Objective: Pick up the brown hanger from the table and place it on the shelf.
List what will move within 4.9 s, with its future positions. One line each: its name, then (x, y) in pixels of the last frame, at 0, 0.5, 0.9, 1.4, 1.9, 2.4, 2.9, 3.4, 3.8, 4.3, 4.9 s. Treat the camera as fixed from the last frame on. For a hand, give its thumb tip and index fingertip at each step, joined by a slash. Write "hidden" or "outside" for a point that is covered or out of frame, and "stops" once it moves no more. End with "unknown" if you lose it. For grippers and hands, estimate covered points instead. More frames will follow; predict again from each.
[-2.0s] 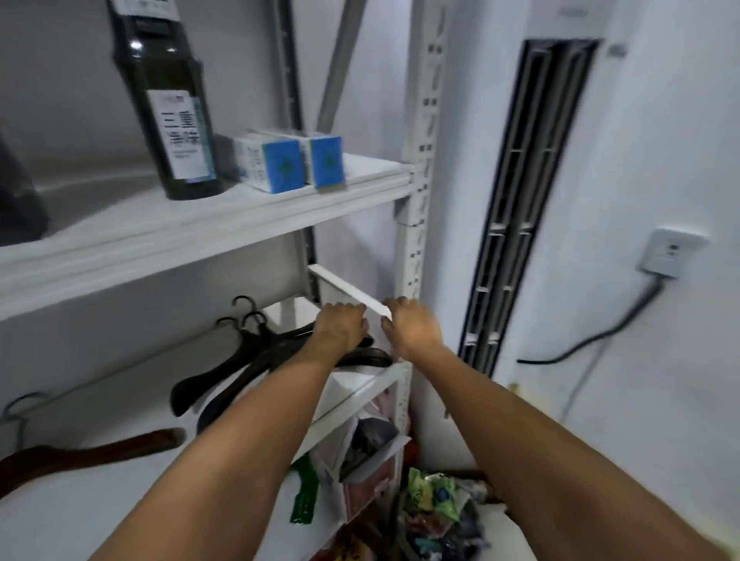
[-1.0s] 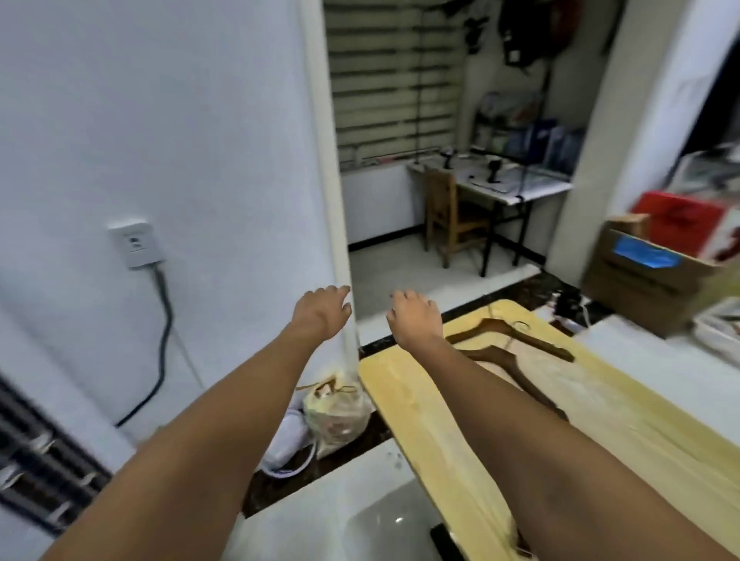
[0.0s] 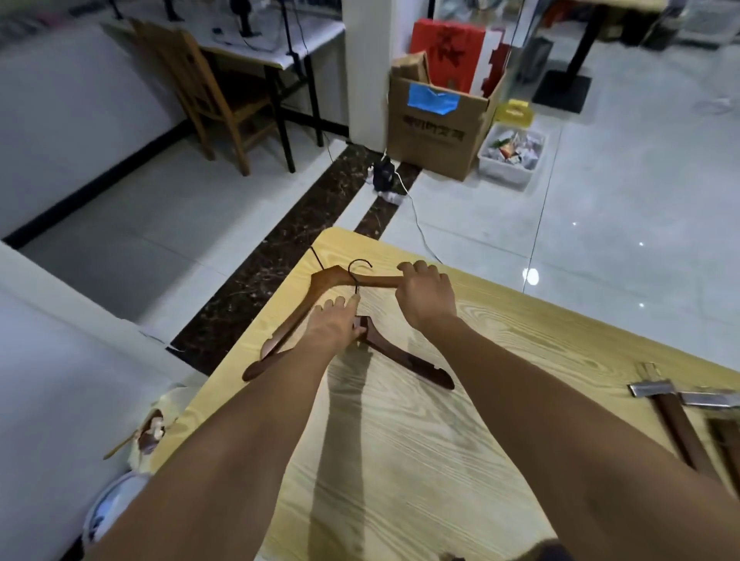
dark brown wooden hanger: (361, 329) (357, 329) (344, 320) (254, 313) (236, 314) (233, 321) (188, 352) outside outside hidden hidden
brown wooden hanger: (335, 276) (336, 280) (331, 279) (337, 279) (337, 282) (341, 300) (352, 227) (132, 252) outside hidden hidden
left hand: (363, 325)/(354, 291) (331, 334)/(356, 312) (312, 325)/(345, 296) (250, 324)/(250, 295) (236, 323)/(234, 296) (234, 332)/(230, 302) (183, 369)/(176, 332) outside outside unknown
right hand: (404, 282)/(404, 263) (405, 282)/(406, 267) (396, 256)/(400, 243) (358, 274)/(357, 261) (342, 293)/(346, 259) (358, 314)/(358, 293) (374, 261)/(383, 234) (103, 337)/(168, 307) outside unknown

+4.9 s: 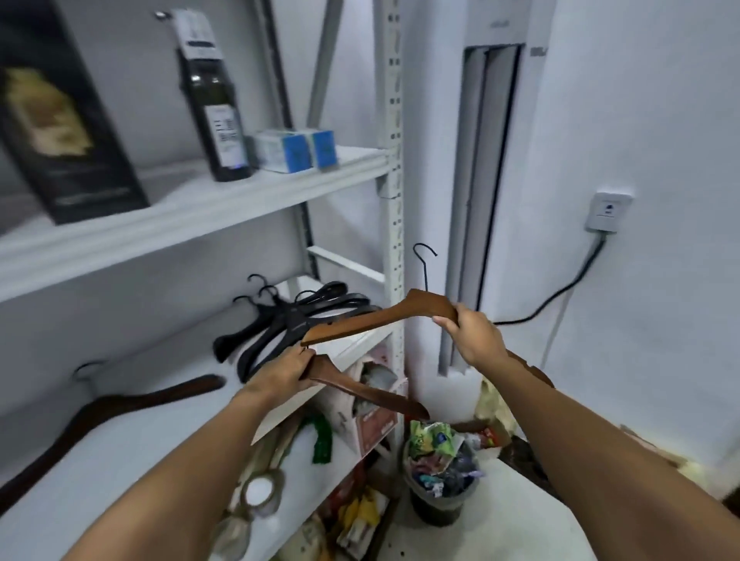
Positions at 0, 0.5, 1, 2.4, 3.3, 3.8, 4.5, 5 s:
dark brown wooden hanger: (320, 368) (160, 457) (111, 455) (101, 433) (101, 433) (101, 433) (101, 433) hidden
brown wooden hanger: (423, 303) (286, 343) (210, 341) (95, 414) (92, 447) (93, 444) (184, 422) hidden
left hand: (323, 379)/(316, 358) (150, 478)/(142, 446) (87, 470)/(83, 446) outside (67, 475)/(17, 469) (66, 465)/(18, 463) (236, 312)/(237, 296) (517, 289)/(516, 268)
right hand: (434, 314)/(450, 315) (297, 352)/(322, 353) (223, 347)/(251, 350) (103, 416)/(133, 396) (100, 448)/(139, 393) (106, 450)/(138, 393) (271, 306)/(282, 292) (583, 301)/(602, 277)

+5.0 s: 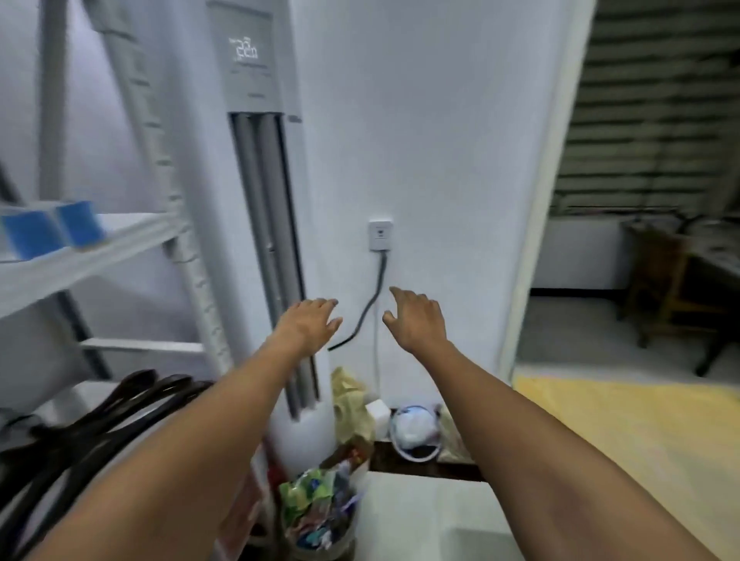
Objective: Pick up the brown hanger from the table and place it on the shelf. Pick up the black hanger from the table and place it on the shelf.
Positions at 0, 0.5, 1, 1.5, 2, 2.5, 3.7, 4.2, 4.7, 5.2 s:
left hand: (341, 315)/(335, 297) (581, 313)/(578, 294) outside outside outside unknown
right hand: (388, 309)/(394, 287) (651, 342)/(663, 316) outside outside outside unknown

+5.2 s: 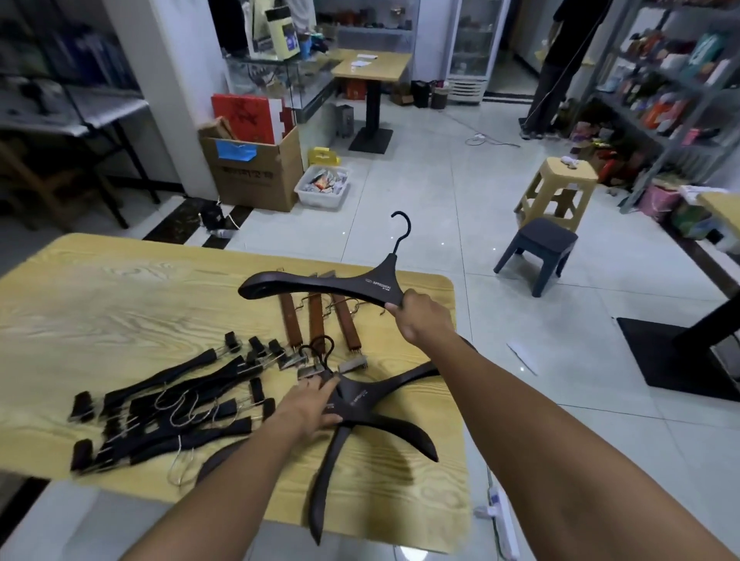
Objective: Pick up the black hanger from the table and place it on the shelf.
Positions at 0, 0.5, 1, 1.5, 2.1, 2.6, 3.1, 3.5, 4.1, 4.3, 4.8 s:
wide black plastic hanger: (380, 283) (385, 309) (340, 282) outside hidden hidden hidden hidden hidden hidden hidden
wide black plastic hanger: (340, 406) (332, 408) (301, 374) outside hidden hidden hidden hidden hidden hidden hidden
left hand: (342, 415)/(337, 373) (318, 431)/(309, 396) (302, 395)/(279, 375) outside unknown
right hand: (390, 300)/(409, 306) (397, 327)/(414, 332) (355, 301)/(374, 306) (16, 332)/(94, 321) unknown

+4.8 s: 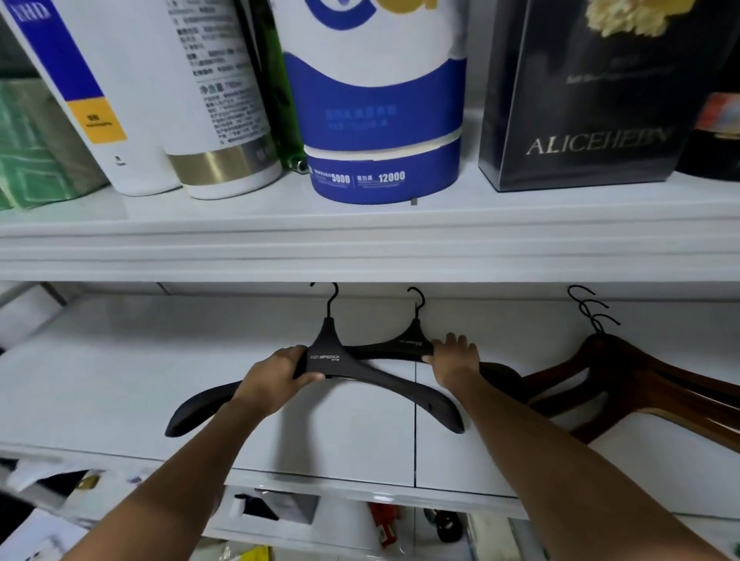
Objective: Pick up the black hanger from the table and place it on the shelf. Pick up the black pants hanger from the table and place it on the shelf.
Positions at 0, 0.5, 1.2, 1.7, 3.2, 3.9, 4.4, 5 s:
wide black plastic hanger: (327, 355) (398, 352) (388, 364) (381, 367) (410, 376) hidden hidden hidden
left hand: (321, 367)/(311, 352) (395, 365)/(375, 352) (387, 371)/(363, 355) (369, 385)/(362, 344) (440, 340)/(441, 308) unknown
right hand: (427, 353)/(438, 344) (446, 353)/(451, 334) (438, 384)/(455, 352) (429, 384)/(450, 350) (496, 351)/(501, 327) unknown

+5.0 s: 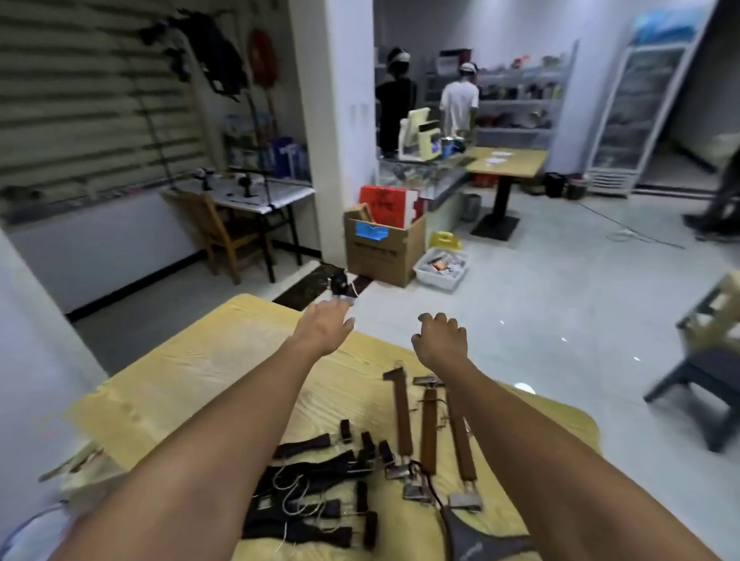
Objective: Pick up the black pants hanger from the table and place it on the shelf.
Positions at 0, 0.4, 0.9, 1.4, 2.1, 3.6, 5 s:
wide black plastic hanger: (472, 544) (472, 544) (472, 544) (472, 544) (462, 483) (334, 359) (325, 352)
black pants hanger with clips: (295, 448) (295, 448) (295, 448) (295, 448) (295, 448) (281, 451) (274, 431)
left hand: (354, 313)/(350, 298) (395, 340)/(399, 325) (402, 386)/(406, 368) (405, 478)/(399, 451) (385, 456)/(378, 427) (275, 449)/(285, 432) (284, 431)/(279, 425)
right hand: (417, 334)/(423, 319) (455, 408)/(469, 400) (477, 469)/(480, 441) (511, 556)/(487, 519) (503, 494)/(494, 474) (343, 386)/(357, 378) (335, 373)/(347, 366)

